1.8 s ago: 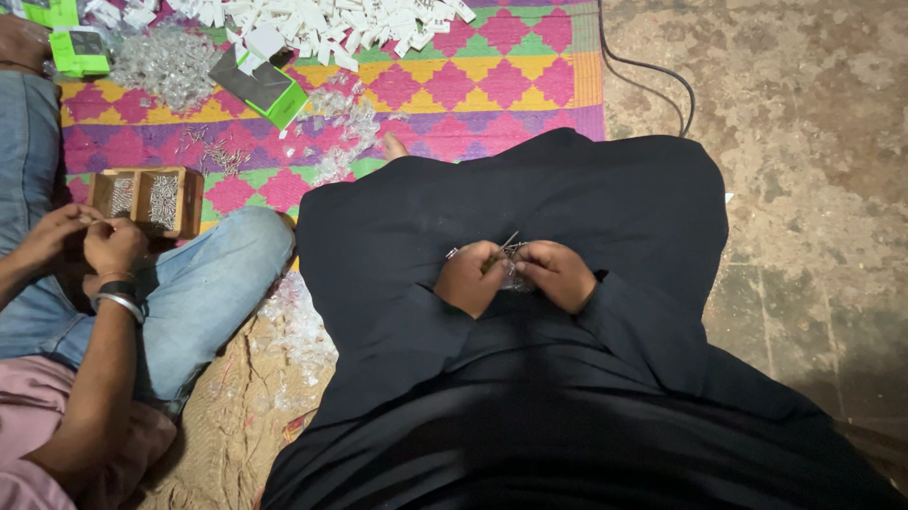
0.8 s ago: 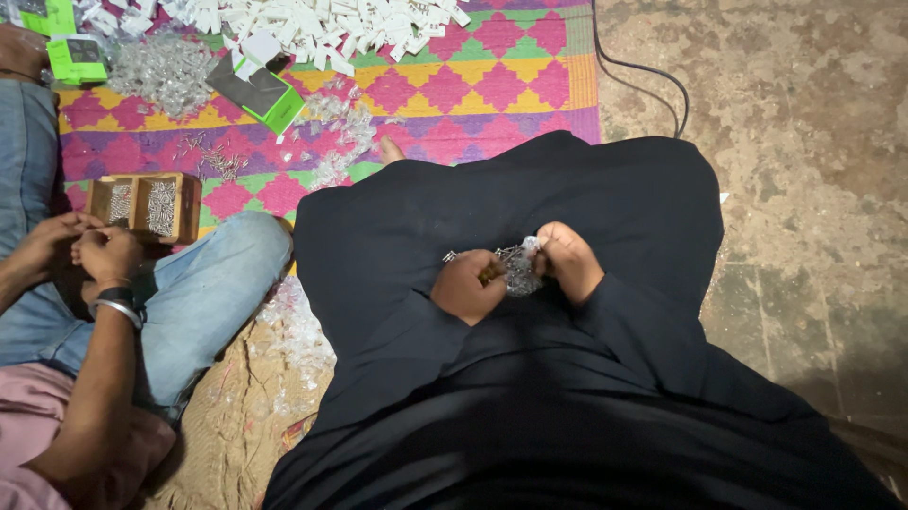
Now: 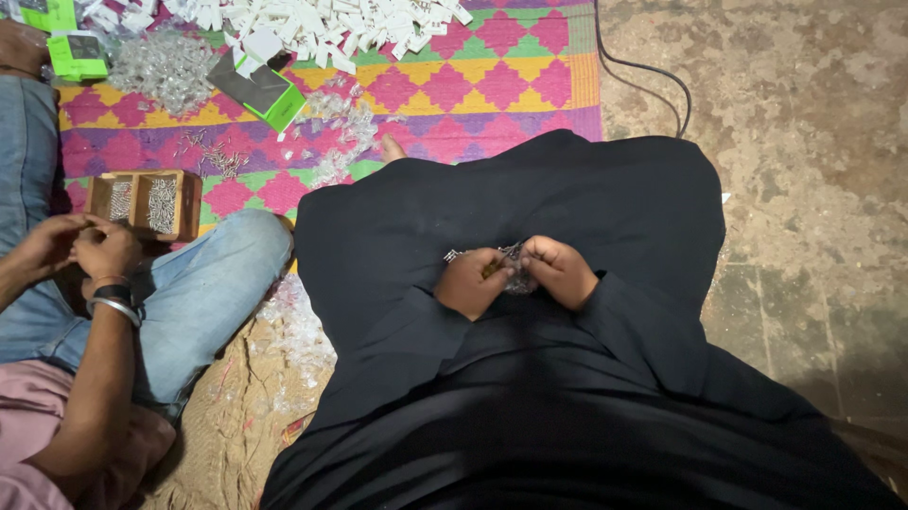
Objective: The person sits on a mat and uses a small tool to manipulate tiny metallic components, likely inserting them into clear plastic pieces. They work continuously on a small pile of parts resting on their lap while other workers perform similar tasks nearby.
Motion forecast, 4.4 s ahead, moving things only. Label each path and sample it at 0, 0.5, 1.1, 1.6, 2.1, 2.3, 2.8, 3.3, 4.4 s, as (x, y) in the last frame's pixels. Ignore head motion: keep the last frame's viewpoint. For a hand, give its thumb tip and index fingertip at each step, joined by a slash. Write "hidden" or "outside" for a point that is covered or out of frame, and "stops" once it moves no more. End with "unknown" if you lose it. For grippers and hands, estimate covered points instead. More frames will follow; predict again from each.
small yellow-handled screwdriver: (501, 261) (497, 247) (511, 265) (517, 267) (406, 220) (300, 257) (490, 263) (497, 239) (502, 251)
left hand: (511, 269)/(508, 267) (506, 262)/(503, 265) (517, 264)/(515, 253) (523, 275)/(522, 257) (403, 233)/(398, 232) (310, 259)/(298, 254) (476, 262)/(476, 262) (507, 260)/(509, 263) (509, 256)/(503, 255)
right hand: (524, 260)/(522, 263) (516, 270)/(513, 268) (525, 254)/(519, 257) (526, 260)/(513, 242) (541, 244)/(538, 207) (544, 237)/(545, 200) (546, 239)/(546, 206) (523, 259)/(516, 258) (520, 263)/(514, 260)

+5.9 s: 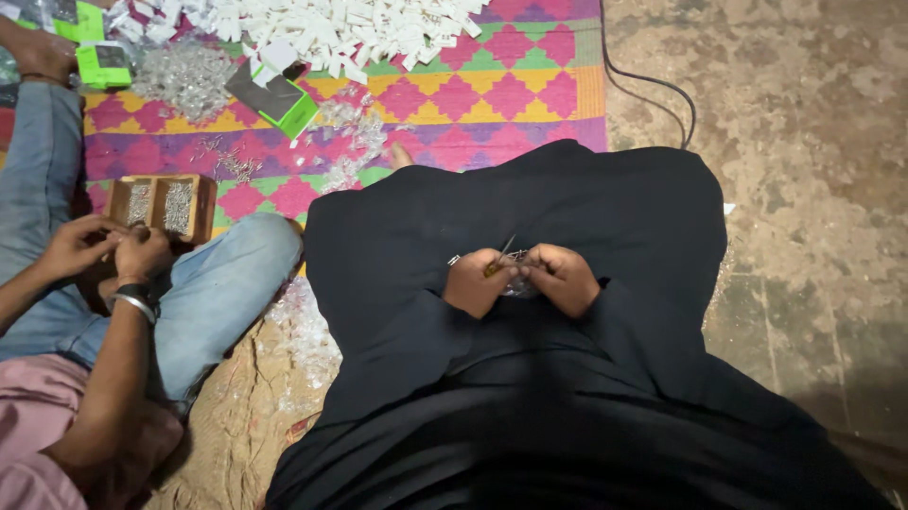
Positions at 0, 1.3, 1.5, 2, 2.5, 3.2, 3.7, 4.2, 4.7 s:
small yellow-handled screwdriver: (501, 256) (523, 264) (520, 262) (523, 270) (496, 247) (505, 253) (476, 243) (484, 251) (499, 260)
small clear plastic piece: (519, 265) (539, 249) (539, 246) (527, 261) (521, 262) (513, 264) (484, 251) (486, 260) (505, 265)
left hand: (513, 268)/(512, 267) (519, 272)/(521, 260) (516, 271)/(521, 259) (515, 274)/(512, 265) (489, 249)/(484, 245) (508, 268)/(507, 265) (477, 249)/(472, 251) (487, 258)/(483, 256) (497, 273)/(495, 264)
right hand: (525, 267)/(528, 271) (547, 242)/(539, 246) (549, 242)/(540, 247) (527, 264)/(526, 260) (517, 283)/(519, 284) (521, 276)/(513, 270) (519, 286)/(521, 286) (517, 280)/(521, 284) (525, 269)/(530, 271)

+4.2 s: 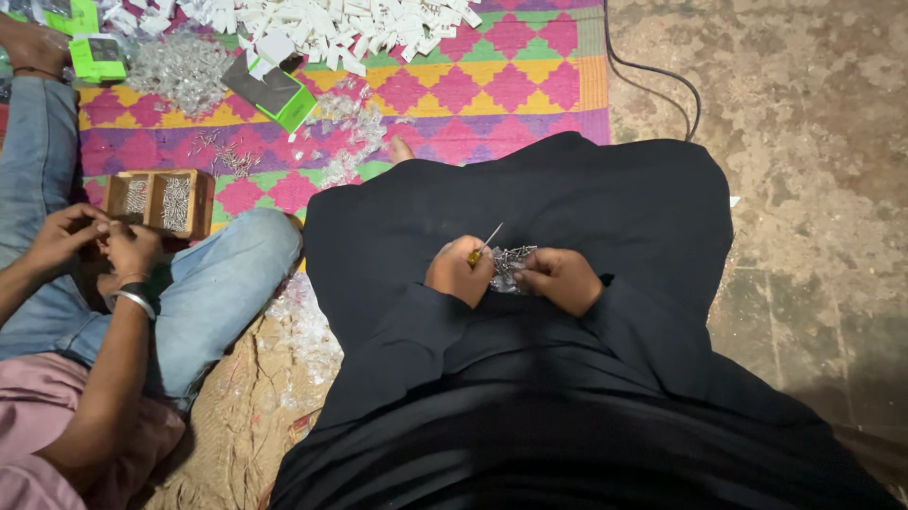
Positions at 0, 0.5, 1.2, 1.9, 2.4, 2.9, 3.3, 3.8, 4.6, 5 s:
small yellow-handled screwdriver: (484, 245) (499, 254) (518, 268) (380, 246) (538, 258) (504, 239) (517, 252) (510, 249) stops
small clear plastic piece: (487, 254) (505, 259) (528, 266) hidden hidden hidden hidden hidden hidden hidden
left hand: (487, 252)/(483, 250) (497, 267)/(495, 258) (520, 271)/(521, 260) (387, 263)/(370, 259) (522, 259)/(520, 259) (510, 253)/(503, 247) (521, 260)/(515, 253) (509, 258)/(504, 252) (515, 264)/(511, 257) (513, 262)/(511, 256)
right hand: (518, 274)/(521, 278) (525, 263)/(530, 265) (528, 270)/(518, 271) (559, 227)/(555, 212) (579, 216)/(582, 194) (530, 254)/(527, 251) (533, 250)/(530, 253) (525, 256)/(519, 252) (529, 249)/(528, 255) (522, 260)/(520, 262)

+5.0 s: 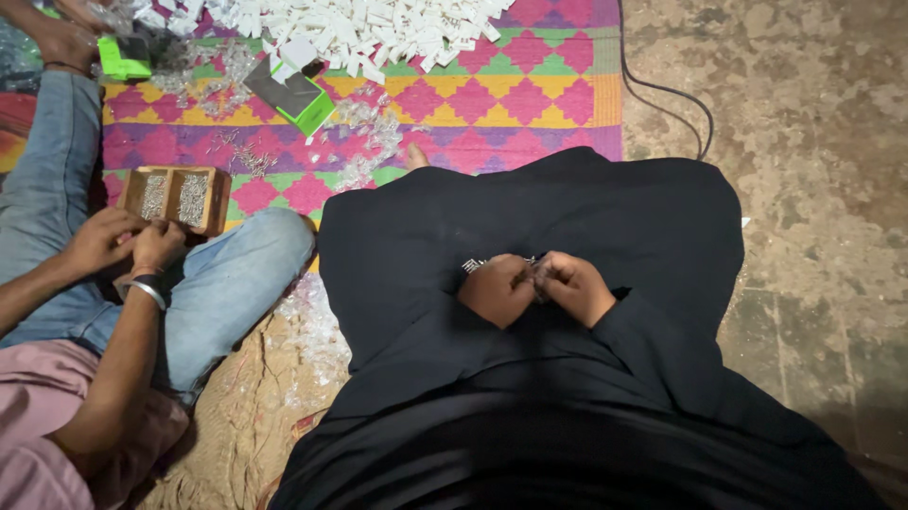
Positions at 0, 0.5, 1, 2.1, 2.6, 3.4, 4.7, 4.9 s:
small clear plastic piece: (536, 273) (540, 277) (549, 252) (550, 260) (531, 271) stops
right hand: (537, 278)/(534, 280) (541, 280)/(532, 279) (558, 249)/(551, 254) (543, 265)/(540, 250) (533, 286)/(538, 292) (535, 283)/(531, 281) stops

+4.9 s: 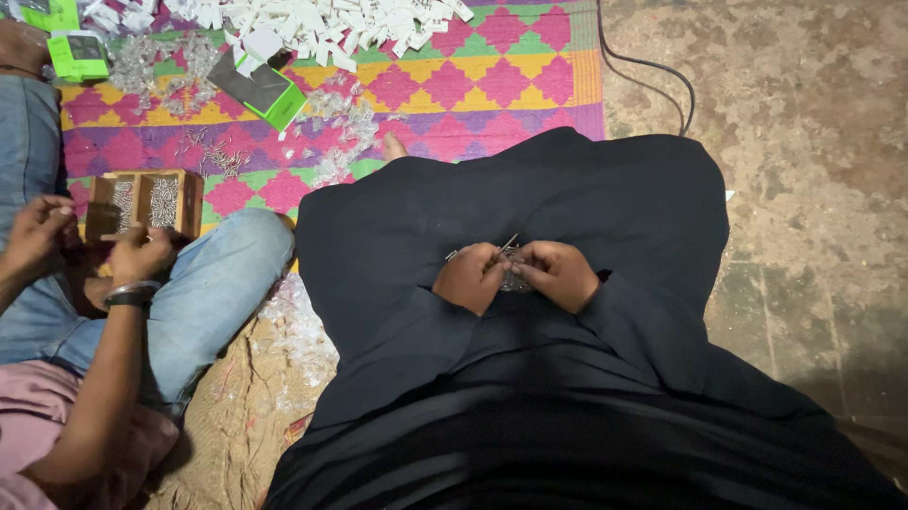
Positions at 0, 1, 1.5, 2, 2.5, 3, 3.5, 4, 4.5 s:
small yellow-handled screwdriver: (504, 249) (322, 234) (514, 278) (483, 246) (488, 244) (485, 242) (506, 264) (515, 256) (511, 258)
small clear plastic piece: hidden hidden hidden (500, 257) (507, 263) (512, 259) (517, 264) (529, 242) (521, 248)
left hand: (502, 262)/(501, 260) (334, 260)/(321, 254) (501, 283)/(504, 281) (496, 260)/(492, 262) (503, 260)/(504, 262) (501, 254)/(498, 257) (510, 266)/(505, 260) stops
right hand: (517, 269)/(514, 264) (532, 248)/(527, 241) (565, 227)/(555, 218) (524, 270)/(519, 252) (519, 276)/(515, 266) (525, 260)/(520, 257) (517, 274)/(509, 268) (535, 237)/(524, 244) (528, 244)/(527, 253)

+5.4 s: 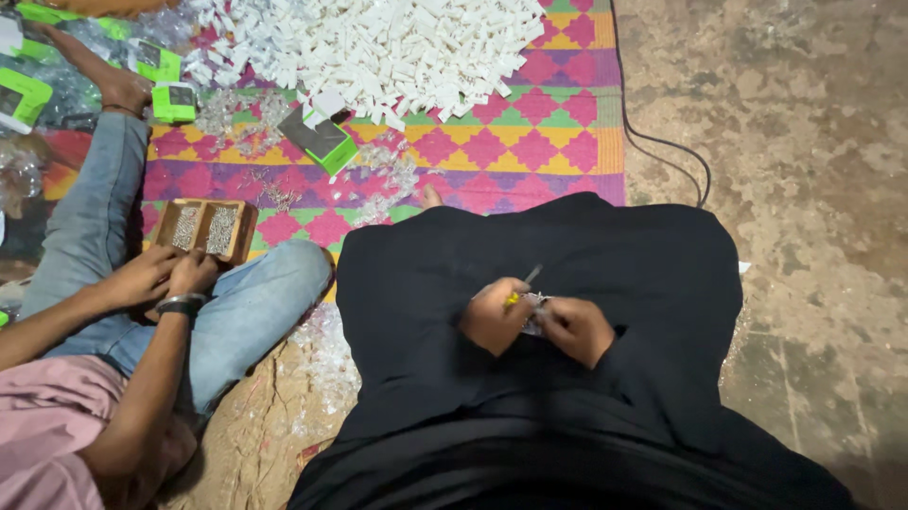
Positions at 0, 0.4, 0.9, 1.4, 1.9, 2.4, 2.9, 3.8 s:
small yellow-handled screwdriver: (522, 288) (527, 298) (527, 295) (519, 292) (521, 294) (530, 307) (416, 269) (518, 304)
left hand: (529, 299)/(522, 293) (532, 307)/(527, 302) (519, 303)/(517, 300) (522, 309)/(523, 310) (521, 312)/(521, 315) (537, 318)/(537, 304) (406, 282)/(402, 280) (511, 314)/(509, 308)
right hand: (540, 320)/(546, 326) (542, 317)/(539, 317) (541, 325)/(542, 326) (540, 313)/(535, 310) (544, 309)/(541, 308) (538, 318)/(534, 318) (545, 310)/(539, 315) (562, 291)/(557, 272)

